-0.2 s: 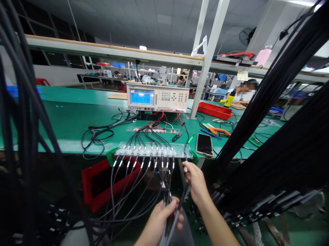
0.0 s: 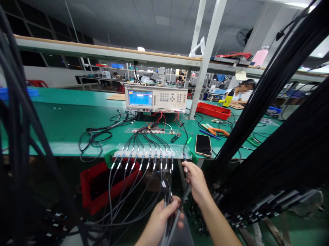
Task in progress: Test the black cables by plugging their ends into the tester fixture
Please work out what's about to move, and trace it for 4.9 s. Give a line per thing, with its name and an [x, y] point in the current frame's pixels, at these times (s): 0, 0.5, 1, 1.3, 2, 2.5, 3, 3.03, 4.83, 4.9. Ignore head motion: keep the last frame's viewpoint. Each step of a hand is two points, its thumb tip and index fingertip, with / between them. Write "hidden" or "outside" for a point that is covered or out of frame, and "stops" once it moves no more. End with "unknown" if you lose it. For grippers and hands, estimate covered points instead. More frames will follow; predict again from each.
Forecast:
left hand: [179, 198]/[180, 201] [179, 200]/[180, 197] [177, 198]/[180, 197] [178, 197]/[180, 196] [176, 201]/[181, 200] [183, 218]/[184, 221] [171, 201]/[173, 213] [170, 200]/[171, 212] [170, 199]/[171, 203] [170, 200]/[172, 203]
right hand: [184, 161]/[182, 165] [184, 159]/[182, 163] [185, 158]/[182, 161] [186, 154]/[181, 160] [183, 168]/[182, 177] [182, 170]/[177, 171] [186, 167]/[182, 169] [186, 166]/[183, 169] [186, 155]/[181, 160] [186, 155]/[181, 160]

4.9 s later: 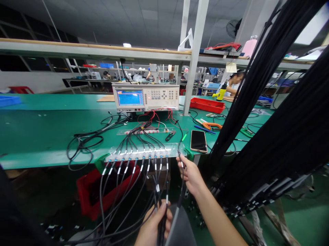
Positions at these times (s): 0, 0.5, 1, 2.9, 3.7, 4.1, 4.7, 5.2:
bundle of black cables: [162, 213] [162, 217] [159, 220] [166, 213] [166, 212] [167, 213] [169, 223] [171, 224]
right hand: [180, 154]/[176, 159] [179, 153]/[177, 159] [169, 186]/[172, 194] [179, 157]/[182, 164] [179, 152]/[177, 159] [178, 152]/[177, 159] [181, 171]/[178, 179] [176, 172]/[171, 175]

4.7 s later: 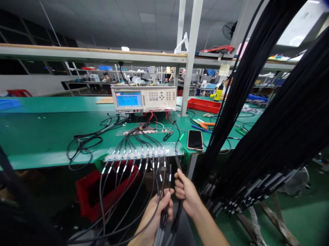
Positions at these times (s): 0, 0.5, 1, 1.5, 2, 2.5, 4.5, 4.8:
bundle of black cables: [167, 217] [168, 218] [165, 215] [164, 214] [165, 215] [174, 186] [164, 208] [166, 208]
left hand: [172, 190]/[172, 190] [172, 191]/[174, 191] [161, 185]/[164, 183] [160, 186]/[163, 183] [161, 185]/[166, 184] [158, 185]/[163, 186] [155, 188]/[160, 189] [157, 189]/[161, 189]
right hand: [178, 169]/[175, 177] [173, 169]/[169, 173] [178, 158]/[174, 162] [177, 156]/[174, 159] [175, 155]/[174, 159] [176, 162]/[177, 162] [175, 157]/[174, 162] [176, 156]/[174, 161]

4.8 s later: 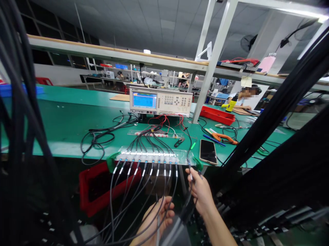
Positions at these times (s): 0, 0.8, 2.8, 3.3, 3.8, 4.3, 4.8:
bundle of black cables: [176, 222] [177, 224] hidden hidden [193, 239] [193, 231] [188, 230]

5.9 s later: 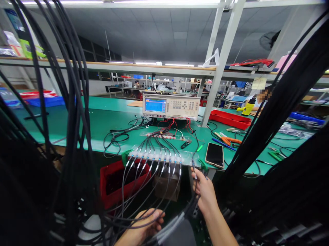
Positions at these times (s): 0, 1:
left hand: [158, 211]/[162, 214] [117, 195]/[121, 194]

